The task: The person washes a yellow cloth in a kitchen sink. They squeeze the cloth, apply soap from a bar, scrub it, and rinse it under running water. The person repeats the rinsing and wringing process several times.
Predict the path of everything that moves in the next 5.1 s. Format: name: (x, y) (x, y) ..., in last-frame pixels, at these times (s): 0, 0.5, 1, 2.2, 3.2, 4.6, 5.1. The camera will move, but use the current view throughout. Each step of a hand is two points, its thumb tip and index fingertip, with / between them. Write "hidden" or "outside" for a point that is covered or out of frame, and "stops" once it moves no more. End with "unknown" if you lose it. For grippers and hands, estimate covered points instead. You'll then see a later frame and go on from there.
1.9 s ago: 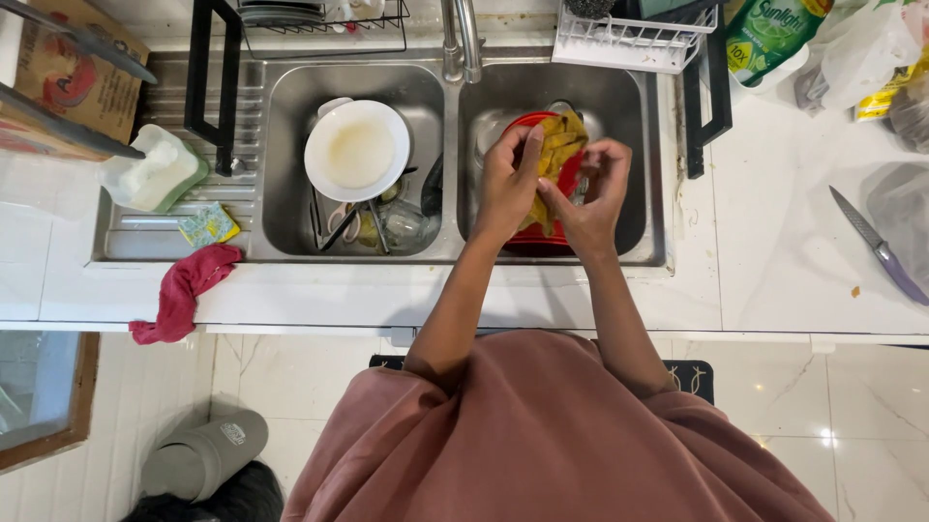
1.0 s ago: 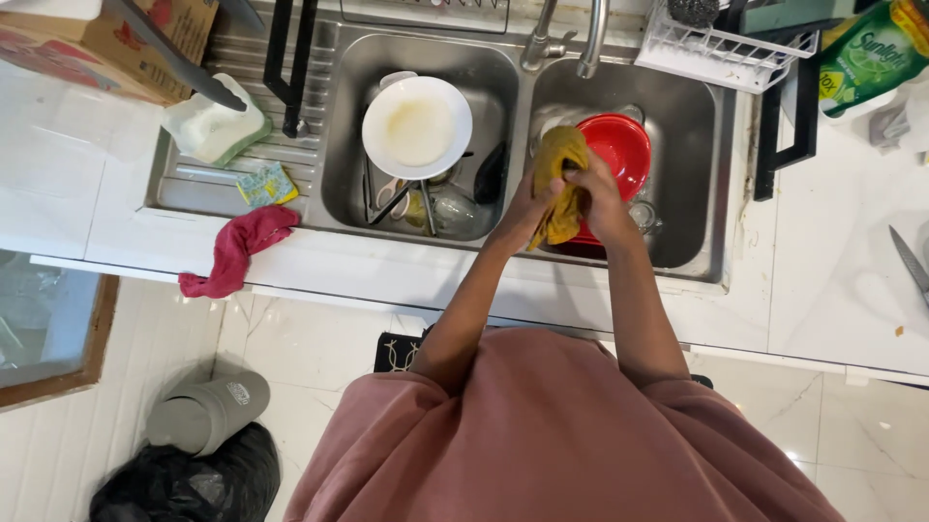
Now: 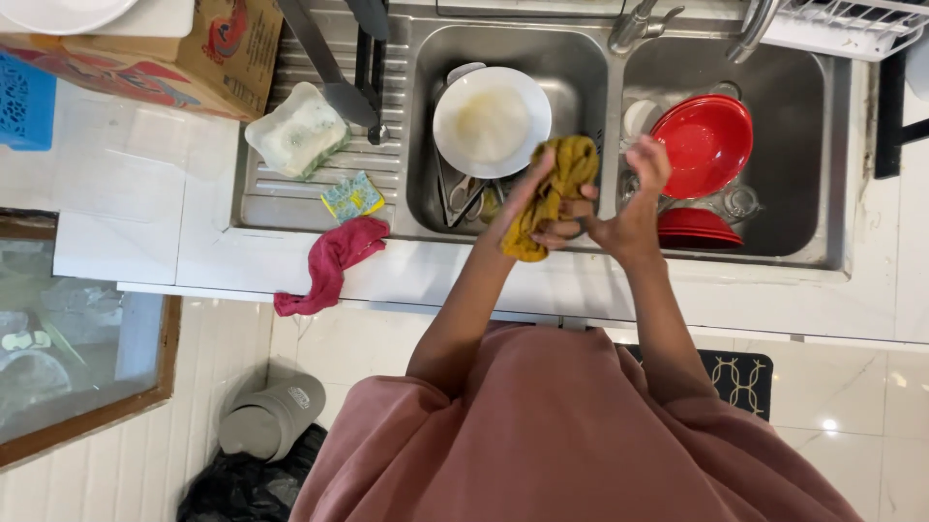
yellow cloth: (553, 193) (541, 208) (555, 189) (561, 170) (564, 179) (540, 201) (635, 175)
metal faucet handle: (662, 22) (662, 22) (662, 22) (662, 22) (662, 22) (662, 16) (687, 27)
left hand: (549, 151)/(581, 193) (561, 231)/(555, 230) (580, 179)/(544, 189) (598, 164)/(544, 191) (576, 195)/(560, 167) (534, 191)/(538, 186) (626, 146)/(626, 150)
right hand: (581, 182)/(635, 141) (573, 199)/(563, 173) (562, 195)/(575, 194) (559, 192)/(572, 171) (549, 205)/(555, 202) (664, 19)/(658, 19) (674, 94)/(660, 102)

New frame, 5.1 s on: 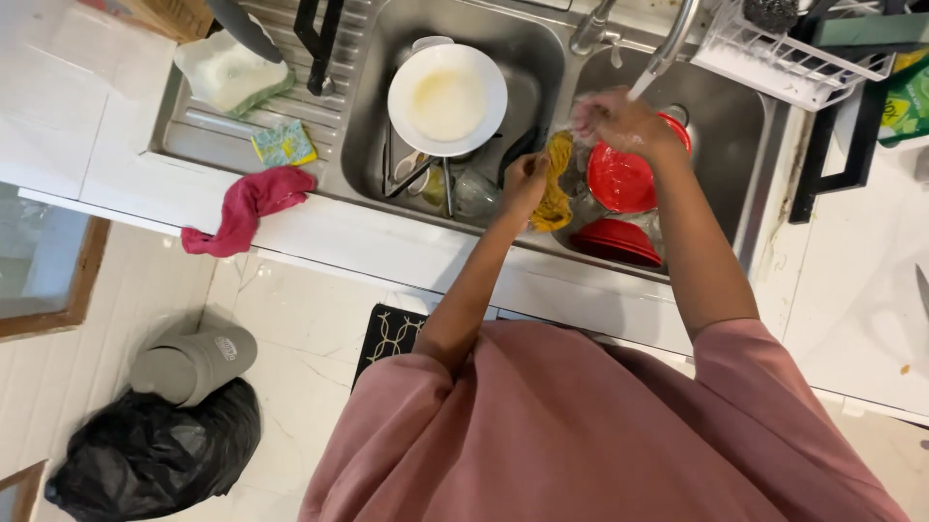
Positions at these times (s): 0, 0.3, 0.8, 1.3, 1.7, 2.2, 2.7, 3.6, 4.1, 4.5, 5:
yellow cloth: (555, 184) (577, 162) (583, 169) (583, 167) (589, 161) (600, 149) (562, 131) (570, 139) (570, 148) (575, 147) (580, 158)
left hand: (547, 155)/(550, 159) (569, 131)/(576, 147) (585, 135)/(589, 138) (576, 127)/(586, 135) (578, 109)/(588, 121) (589, 113)/(590, 118) (547, 133)/(543, 128) (566, 122)/(584, 132) (570, 125)/(581, 133) (576, 106)/(589, 116) (572, 121)/(597, 132)
right hand: (586, 111)/(576, 117) (601, 118)/(596, 120) (595, 135)/(590, 125) (598, 146)/(600, 130) (594, 161)/(596, 158) (603, 166)/(622, 129) (584, 133)/(583, 98) (587, 119)/(582, 89) (584, 116)/(584, 94) (577, 123)/(578, 93) (583, 106)/(576, 100)

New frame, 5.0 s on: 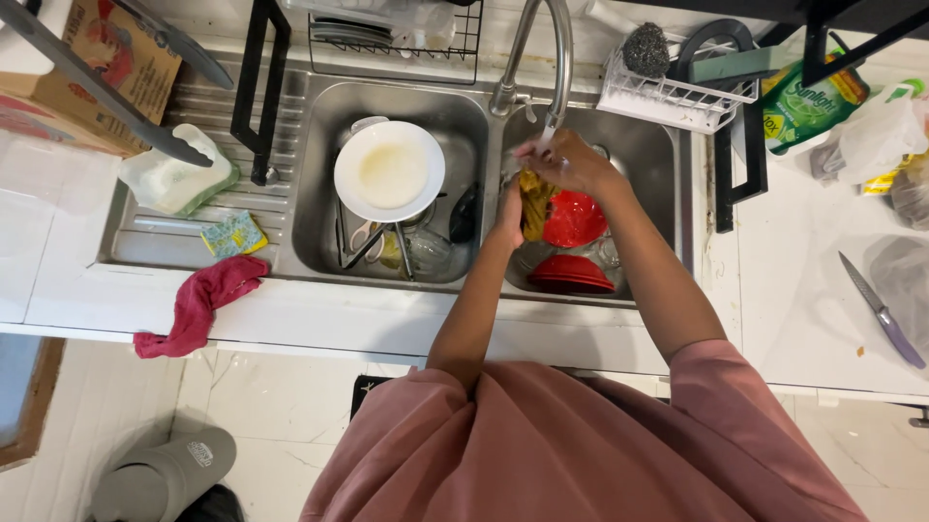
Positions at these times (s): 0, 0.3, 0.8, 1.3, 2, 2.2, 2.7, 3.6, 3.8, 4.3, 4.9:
yellow cloth: (534, 203) (536, 202) (532, 202) (528, 203) (501, 194) (497, 194) (498, 196) (513, 200) (516, 191) (539, 193) (565, 201)
left hand: (520, 171)/(545, 177) (520, 170)/(541, 171) (516, 161)/(537, 164) (520, 171)/(532, 173) (488, 171)/(500, 178) (484, 171)/(497, 177) (486, 172)/(500, 179) (495, 183)/(500, 182) (508, 183)/(516, 181) (502, 179)/(512, 178) (481, 174)/(493, 174)
right hand: (525, 162)/(518, 157) (530, 165)/(528, 160) (533, 169)/(531, 169) (528, 168)/(526, 170) (548, 113)/(542, 115) (555, 76)/(545, 78) (548, 84)/(537, 95) (552, 173)/(546, 167) (519, 193)/(529, 185) (578, 184)/(567, 175) (631, 188)/(619, 176)

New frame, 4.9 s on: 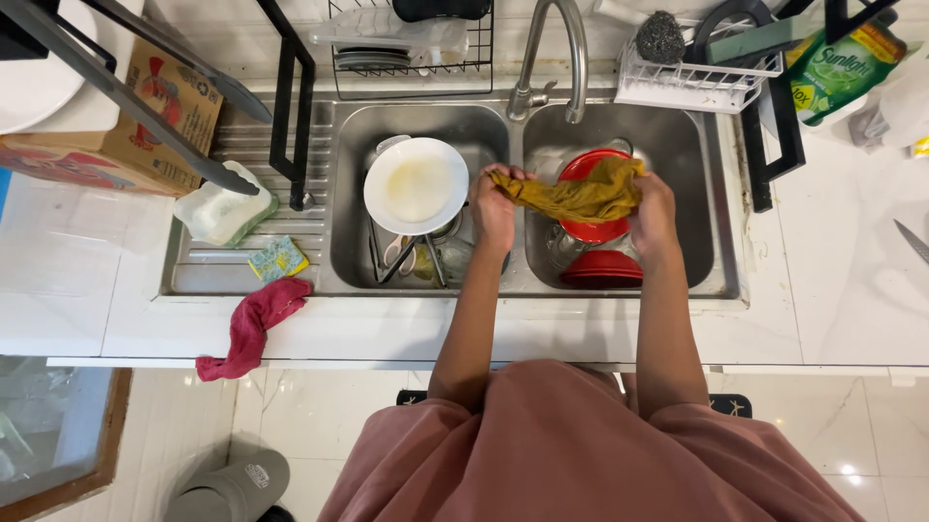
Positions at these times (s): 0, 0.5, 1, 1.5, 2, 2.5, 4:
yellow cloth: (576, 194) (539, 203) (545, 200) (556, 191) (570, 189) (609, 181) (552, 208)
left hand: (492, 175)/(504, 174) (519, 169)/(530, 156) (535, 165)/(536, 155) (545, 179)/(536, 164) (558, 181)/(548, 149) (572, 236)/(567, 220) (557, 186)/(562, 194)
right hand: (641, 175)/(628, 165) (565, 221)/(572, 205) (553, 195)/(546, 182) (572, 183)/(565, 192) (558, 189)/(555, 189) (640, 144)/(626, 132) (556, 215)/(574, 182)

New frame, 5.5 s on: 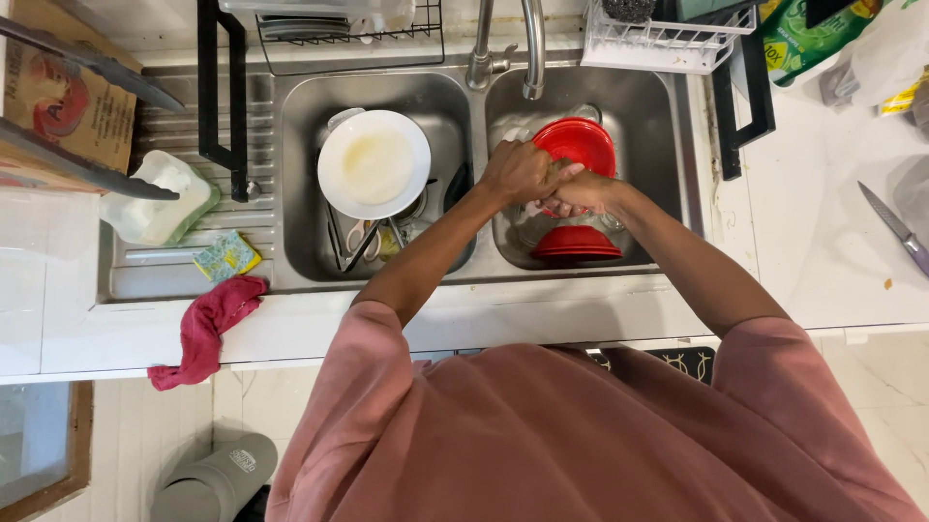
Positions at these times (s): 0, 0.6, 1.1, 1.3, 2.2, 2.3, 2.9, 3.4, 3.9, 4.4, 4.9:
yellow cloth: (559, 177) (545, 168) (549, 159) (558, 161) hidden hidden (525, 179) (513, 197) (544, 169) (543, 175) (528, 178)
metal faucet handle: (505, 58) (505, 58) (505, 58) (505, 58) (505, 58) (505, 58) (505, 58) (510, 69) (522, 70) stops
left hand: (577, 169)/(532, 182) (555, 129)/(526, 156) (546, 102)/(553, 175) (561, 119)/(548, 175) (583, 170)/(554, 185) (579, 173)/(553, 183) (510, 166)/(513, 170) (499, 184)/(518, 178) (520, 139)/(524, 136) (519, 140)/(531, 137) (509, 143)/(515, 135)
right hand: (547, 200)/(542, 203) (528, 194)/(525, 185) (554, 170)/(565, 135) (552, 171)/(559, 150) (541, 210)/(549, 210) (536, 207)/(543, 210) (539, 138)/(535, 117) (515, 72)/(502, 69) (525, 128)/(520, 132) (526, 133)/(529, 136) (507, 124)/(512, 139)

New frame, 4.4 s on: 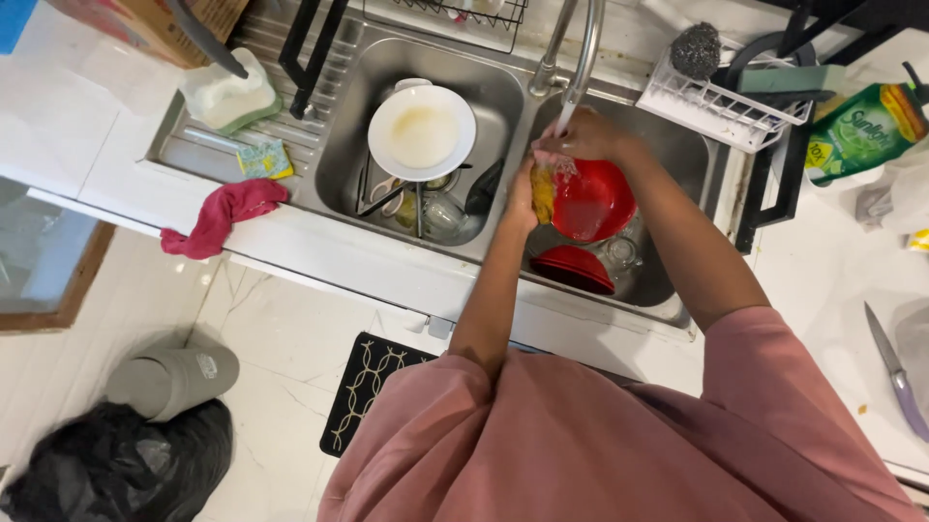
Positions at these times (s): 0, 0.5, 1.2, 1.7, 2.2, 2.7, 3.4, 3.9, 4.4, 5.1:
yellow cloth: (543, 191) (526, 188) (527, 186) (533, 194) (532, 197) (536, 199) (530, 207) (524, 192) (527, 204) (538, 177)
left hand: (530, 153)/(543, 153) (518, 151)/(527, 146) (521, 150)/(541, 161) (521, 159)/(538, 163) (521, 155)/(537, 159) (527, 159)/(541, 160) (528, 165)/(534, 165) (500, 154)/(524, 157) (511, 149)/(535, 163) (527, 156)/(531, 154)
right hand: (531, 143)/(535, 148) (516, 128)/(518, 145) (516, 132)/(517, 141) (518, 137)/(517, 155) (518, 142)/(516, 157) (518, 155)/(516, 154) (518, 148)/(518, 158) stops

